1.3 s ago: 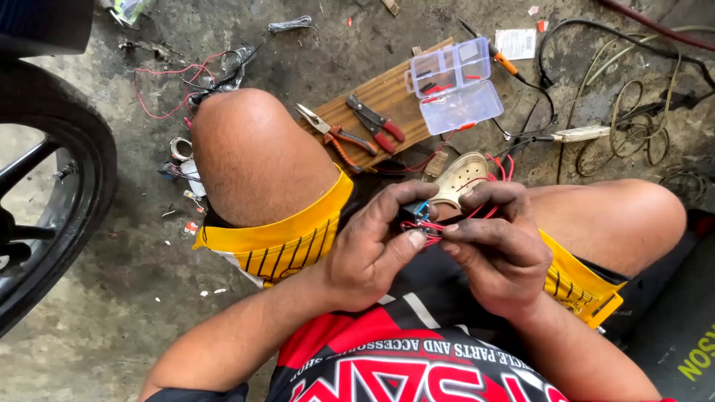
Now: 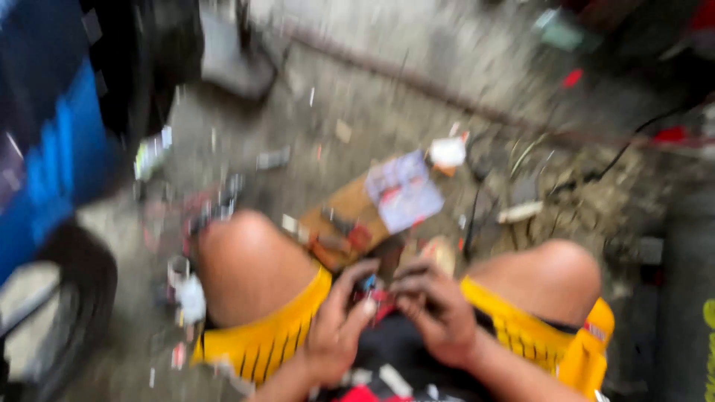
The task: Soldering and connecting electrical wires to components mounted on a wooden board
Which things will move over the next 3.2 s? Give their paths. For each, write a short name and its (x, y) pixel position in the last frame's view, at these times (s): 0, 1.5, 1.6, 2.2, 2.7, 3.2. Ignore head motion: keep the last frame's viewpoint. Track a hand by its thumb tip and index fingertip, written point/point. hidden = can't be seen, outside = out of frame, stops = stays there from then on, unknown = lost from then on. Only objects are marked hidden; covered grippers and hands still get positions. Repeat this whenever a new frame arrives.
small relay module with red wires: (374, 295) (360, 216) stops
length of red wire: hidden (445, 265) (445, 265) (378, 267) (387, 291) (413, 298)
left hand: (368, 302)/(373, 265) (461, 357)/(479, 322) (452, 362)/(466, 343) (304, 311)/(275, 291) (311, 328)/(298, 314) (406, 335)/(414, 329)
right hand: (402, 300)/(392, 293) (482, 325)/(469, 321) (459, 347)/(444, 346) (385, 261)/(392, 254) (405, 293)/(408, 288) (427, 343)/(427, 343)

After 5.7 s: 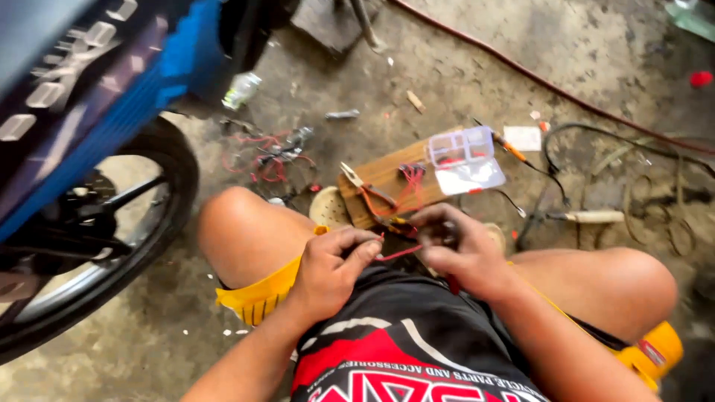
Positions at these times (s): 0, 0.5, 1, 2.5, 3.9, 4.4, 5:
length of red wire: (397, 254) (420, 242) (405, 229) (398, 221) (439, 238) stops
left hand: (377, 246)/(382, 245) (420, 253)/(424, 258) (425, 250)/(429, 248) (426, 237)/(422, 245) (416, 271)/(415, 281) unknown
right hand: (423, 249)/(411, 218) (424, 249)/(424, 253) (442, 264)/(443, 263) (432, 272)/(428, 252) (454, 270)/(484, 243) (518, 296)/(480, 270) (462, 294)/(463, 298)

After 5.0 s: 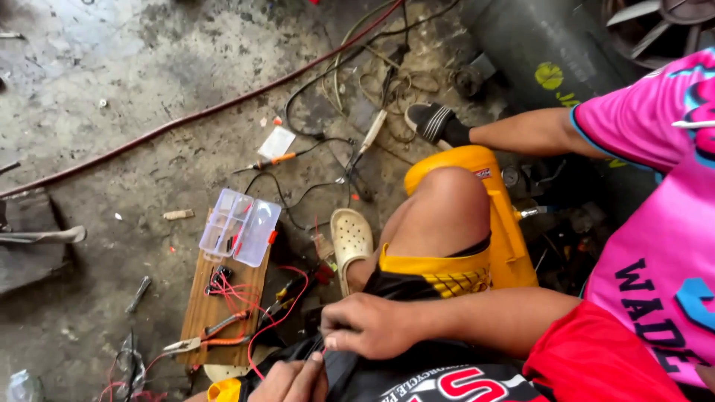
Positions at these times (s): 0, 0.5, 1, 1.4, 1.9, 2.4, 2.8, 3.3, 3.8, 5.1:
length of red wire: (266, 329) (308, 294) (232, 352) (286, 311) (248, 347) (236, 331) (224, 316) (271, 365) (247, 386) hidden
red-handled wire stripper: hidden hidden (276, 295) hidden hidden hidden (258, 315) hidden hidden hidden
left hand: (317, 354)/(317, 352) (306, 330)/(311, 331) (305, 350)/(304, 344) (288, 343)/(292, 345) (293, 351)/(297, 357) (235, 338)/(241, 332) (219, 339)/(208, 319) (219, 365)/(220, 354) (206, 378)/(207, 367) (180, 354)/(177, 349)
right hand: (329, 342)/(336, 340) (342, 286)/(328, 265) (321, 335)/(331, 328) (318, 280)/(324, 288) (334, 305)/(345, 299) (271, 311)/(254, 308) (242, 307)/(237, 297) (270, 326)/(258, 310) (230, 376)/(231, 364) unknown

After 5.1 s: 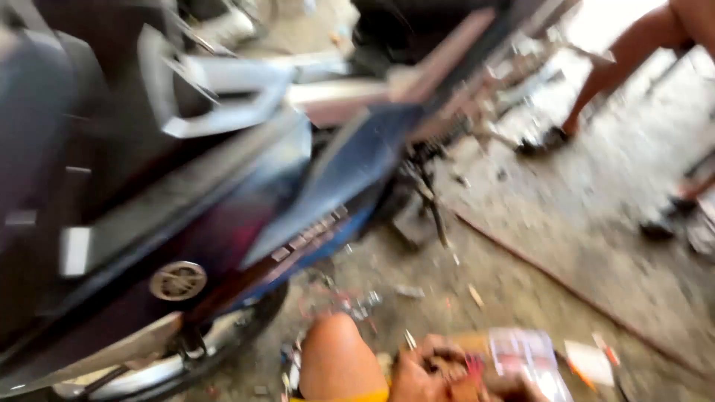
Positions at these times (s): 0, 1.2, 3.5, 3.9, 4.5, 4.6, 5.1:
left hand: (464, 365)/(460, 359) outside/(495, 401) unknown

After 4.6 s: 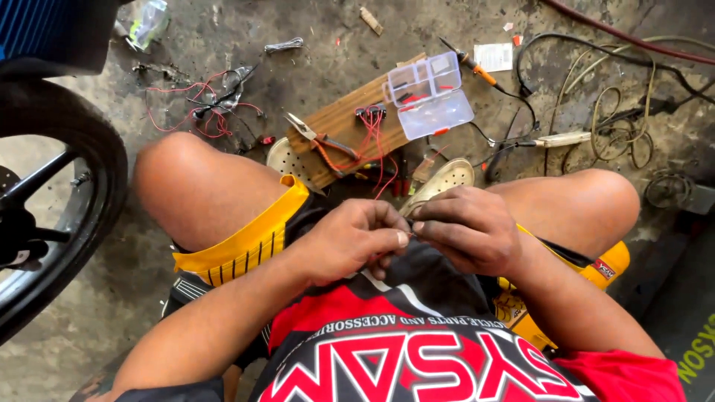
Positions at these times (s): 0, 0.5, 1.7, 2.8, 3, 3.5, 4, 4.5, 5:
length of red wire: (382, 190) (379, 190) (375, 193) (361, 203) (363, 202) (361, 212) (359, 203) (357, 203) (354, 209)
left hand: (406, 243)/(409, 240) (407, 244)/(409, 243) (413, 242)/(411, 241) (403, 246)/(402, 246) (406, 246)/(404, 246) (408, 255)/(403, 256) (403, 251)/(401, 250) (399, 254)/(394, 255) (404, 267)/(395, 268)
right hand: (425, 239)/(419, 233) (423, 239)/(420, 234) (423, 243)/(423, 235) (426, 256)/(424, 235) (420, 259)/(423, 249) (415, 255)/(424, 253) (414, 261)/(418, 250) (424, 252)/(421, 246) (412, 262)/(425, 265)

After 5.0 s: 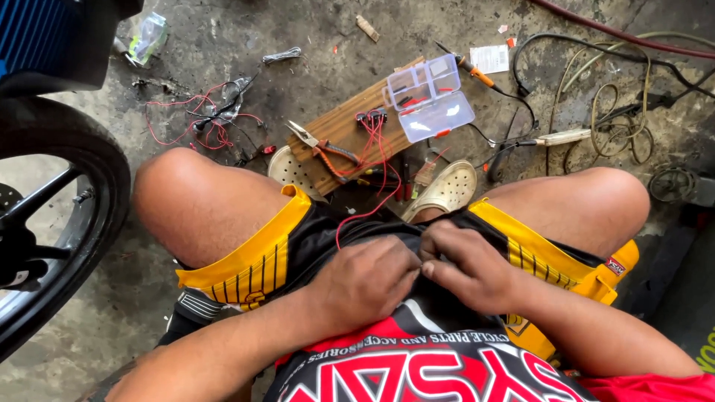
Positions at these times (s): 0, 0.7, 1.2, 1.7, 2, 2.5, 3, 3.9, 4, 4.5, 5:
length of red wire: (363, 214) (375, 219) (380, 222) (408, 230) (359, 213) (320, 145) (335, 170) (288, 202) (283, 201) (323, 180) (345, 180)
clear plastic compartment box: (429, 97) (429, 97) (429, 97) (429, 97) (429, 97) (429, 97) (429, 97) outside (415, 1) stops
left hand: (417, 271)/(408, 272) (409, 269)/(409, 269) (413, 273)/(413, 266) (402, 285)/(398, 284) (325, 263)/(329, 262) (262, 152)/(262, 149) (306, 136)/(306, 137) (259, 198)/(259, 191) (265, 196)/(267, 189) (279, 156)/(280, 151) (316, 141)/(320, 139)
right hand: (424, 265)/(438, 268) (422, 273)/(421, 266) (423, 279)/(423, 267) (427, 292)/(422, 274) (453, 158)/(454, 126) (368, 128)/(351, 111) (448, 159)/(431, 101) (436, 21)/(424, 8) (456, 36)/(445, 8) (548, 89)/(549, 80) (550, 137)/(552, 131)

